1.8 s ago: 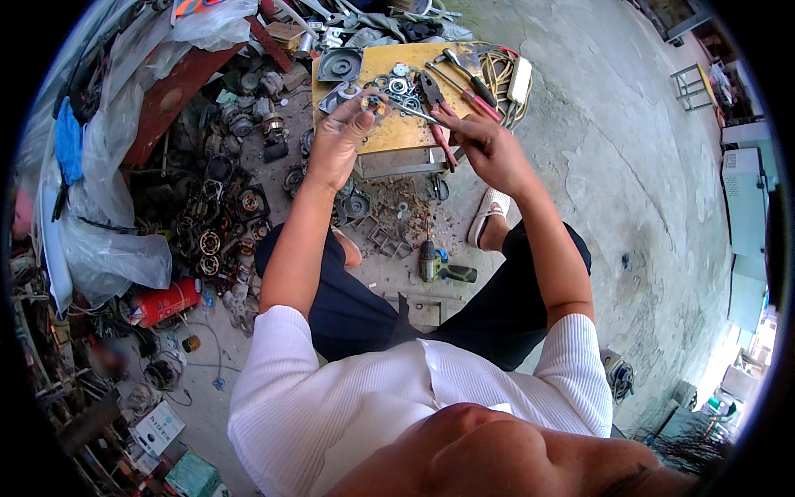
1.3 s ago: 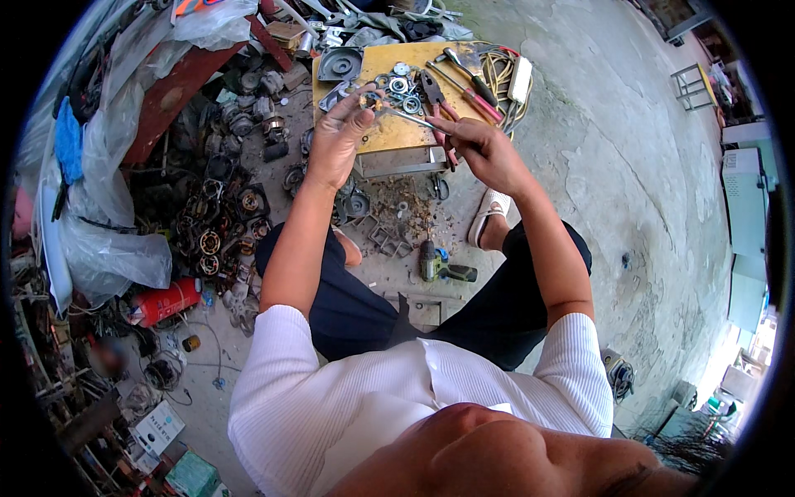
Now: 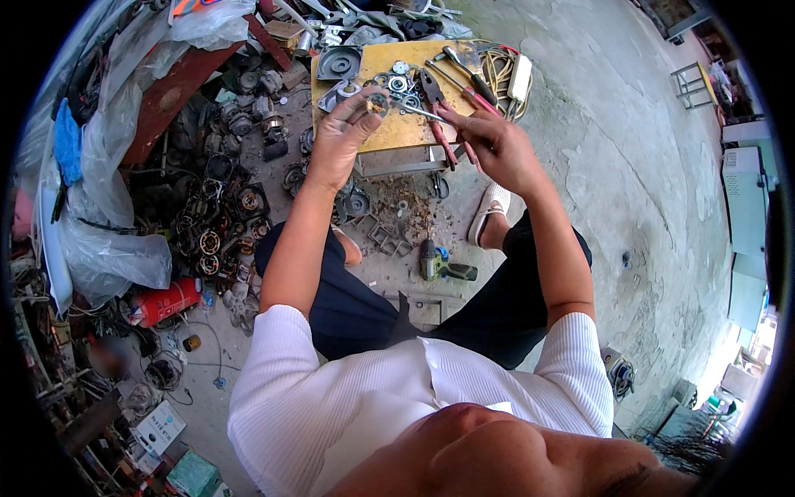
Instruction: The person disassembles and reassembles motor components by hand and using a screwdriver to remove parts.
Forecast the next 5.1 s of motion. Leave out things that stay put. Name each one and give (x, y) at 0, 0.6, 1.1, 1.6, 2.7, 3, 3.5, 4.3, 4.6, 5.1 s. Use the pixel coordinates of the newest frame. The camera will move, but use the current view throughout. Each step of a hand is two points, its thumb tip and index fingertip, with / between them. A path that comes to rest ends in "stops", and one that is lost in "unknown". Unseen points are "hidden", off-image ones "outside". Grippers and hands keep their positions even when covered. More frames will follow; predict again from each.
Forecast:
black-handled screwdriver: (445, 121) (436, 123) (439, 119) (443, 121) (506, 91) (479, 88) (471, 92) (447, 88) (459, 93) (459, 93)
gray finned motor end cover: (333, 101) (333, 101) (333, 101) (333, 101) (333, 101) (333, 101) (348, 106) (344, 108) (337, 101) (357, 100)
motor rotor with shaft: (347, 89) (347, 89) (347, 89) (347, 89) (347, 89) (347, 89) (347, 94) (348, 96) (344, 89) (387, 100)
left hand: (380, 117)/(381, 90) (388, 122)/(389, 99) (387, 120)/(387, 98) (390, 123)/(390, 97) (413, 190)/(421, 168) (402, 105)/(396, 79) (362, 112)/(309, 87) (375, 121)/(321, 95) (366, 114)/(322, 92) (378, 95)/(372, 104)
right hand: (476, 142)/(444, 116) (467, 144)/(440, 119) (466, 140)/(442, 117) (472, 139)/(445, 117) (515, 108)/(503, 85) (486, 104)/(477, 85) (462, 95)/(464, 74) (421, 100)/(413, 86) (392, 108)/(385, 91) (397, 108)/(399, 94)

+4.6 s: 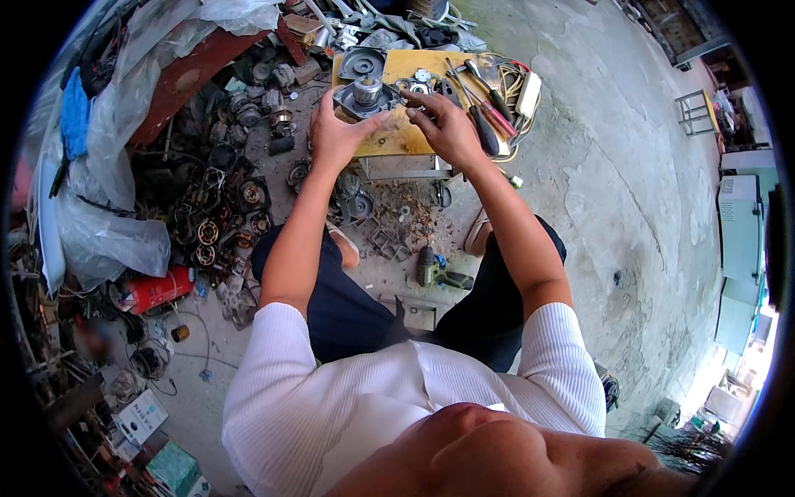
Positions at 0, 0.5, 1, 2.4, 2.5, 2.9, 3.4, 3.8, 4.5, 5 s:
gray finned motor end cover: (365, 103) (389, 105) (408, 94) (414, 131) (419, 143) (421, 210) (422, 253) (423, 266) (423, 259) (368, 232)
motor rotor with shaft: (366, 91) (411, 107) (436, 97) (425, 136) (430, 149) (442, 220) (442, 259) (448, 267) (449, 272) (479, 276)
left hand: (385, 118)/(342, 91) (401, 101)/(391, 109) (387, 68)/(409, 93) (420, 172)/(418, 99) (419, 183)/(426, 113) (420, 249)/(450, 185) (424, 282)/(441, 228) (424, 297)/(441, 245) (426, 275)/(438, 252) (375, 260)/(381, 231)
right hand: (412, 115)/(407, 97) (418, 116)/(420, 102) (438, 103)/(434, 89) (441, 120)/(426, 132) (428, 137)/(415, 141) (423, 203)/(408, 205) (427, 260)/(419, 260) (438, 279)/(440, 265) (439, 275)/(446, 254) (474, 272)/(469, 275)

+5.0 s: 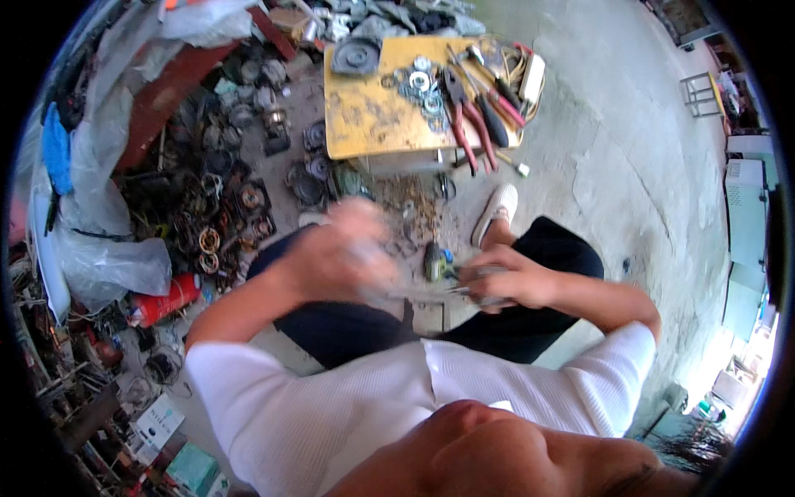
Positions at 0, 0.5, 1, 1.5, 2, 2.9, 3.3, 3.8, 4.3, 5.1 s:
black-handled screwdriver: (482, 102) (482, 102) (482, 102) (482, 102) (483, 102) (485, 103) (510, 99) (451, 209) (440, 206) (416, 209)
gray finned motor end cover: (365, 258) (344, 144) (316, 118) (262, 91) (253, 93) (316, 87) (350, 107) (363, 127) (376, 131) (367, 133)
motor rotor with shaft: (486, 288) (491, 168) (453, 129) (145, 3) (141, 1) outside stops
left hand: (377, 276)/(380, 255) (354, 161)/(348, 105) (253, 115)/(320, 89) (222, 104)/(264, 70) (218, 107)/(252, 73) (267, 88)/(322, 67) (300, 89)/(356, 81) (311, 94)/(381, 90) (325, 97)/(388, 92) (323, 101)/(373, 85)
right hand: (480, 288)/(475, 287) (480, 187)/(485, 159) (438, 150)/(447, 108) (165, 13)/outside (149, 2)/outside (500, 116)/(511, 114) (520, 120)/(507, 122) (465, 239)/(466, 206) (451, 235)/(453, 206) (435, 236)/(426, 208)

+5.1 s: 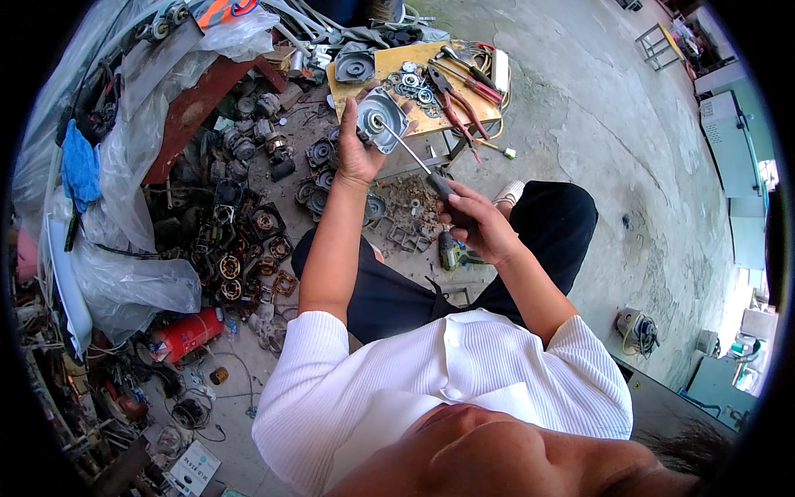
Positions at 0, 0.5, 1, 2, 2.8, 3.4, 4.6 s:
black-handled screwdriver: (431, 176) (425, 182) (428, 184) (419, 184) (413, 178) (413, 183) (409, 175)
gray finned motor end cover: (380, 121) (380, 124) (386, 124) (374, 123) (360, 124) (363, 125) (380, 124)
left hand: (343, 98)/(378, 84) (353, 105)/(379, 88) (360, 106)/(385, 89) (344, 111)/(373, 85) (328, 109)/(354, 90) (333, 109)/(355, 89) (362, 108)/(378, 85)
right hand: (452, 193)/(438, 176) (432, 194)/(419, 171) (438, 192)/(422, 170) (427, 182)/(407, 165) (428, 188)/(411, 165) (427, 191)/(410, 169) (407, 195)/(401, 162)

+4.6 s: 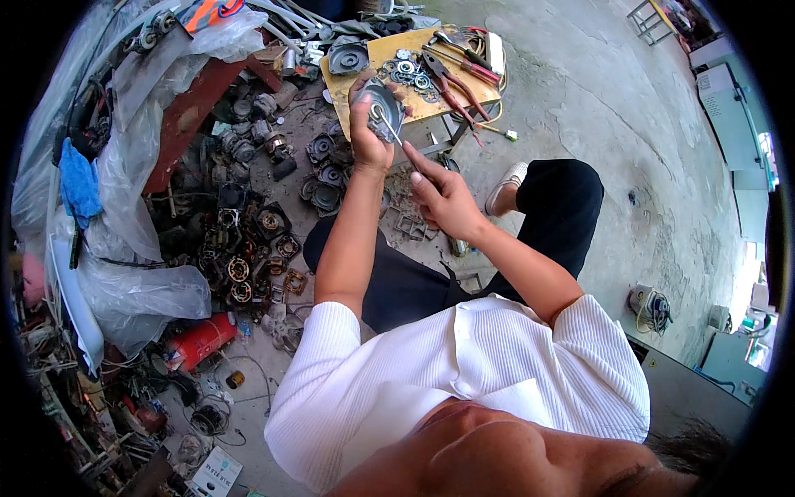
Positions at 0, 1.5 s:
black-handled screwdriver: (412, 160) (451, 155)
left hand: (360, 97)/(373, 73) (337, 85)/(402, 79)
right hand: (412, 181)/(403, 148) (458, 172)/(444, 143)

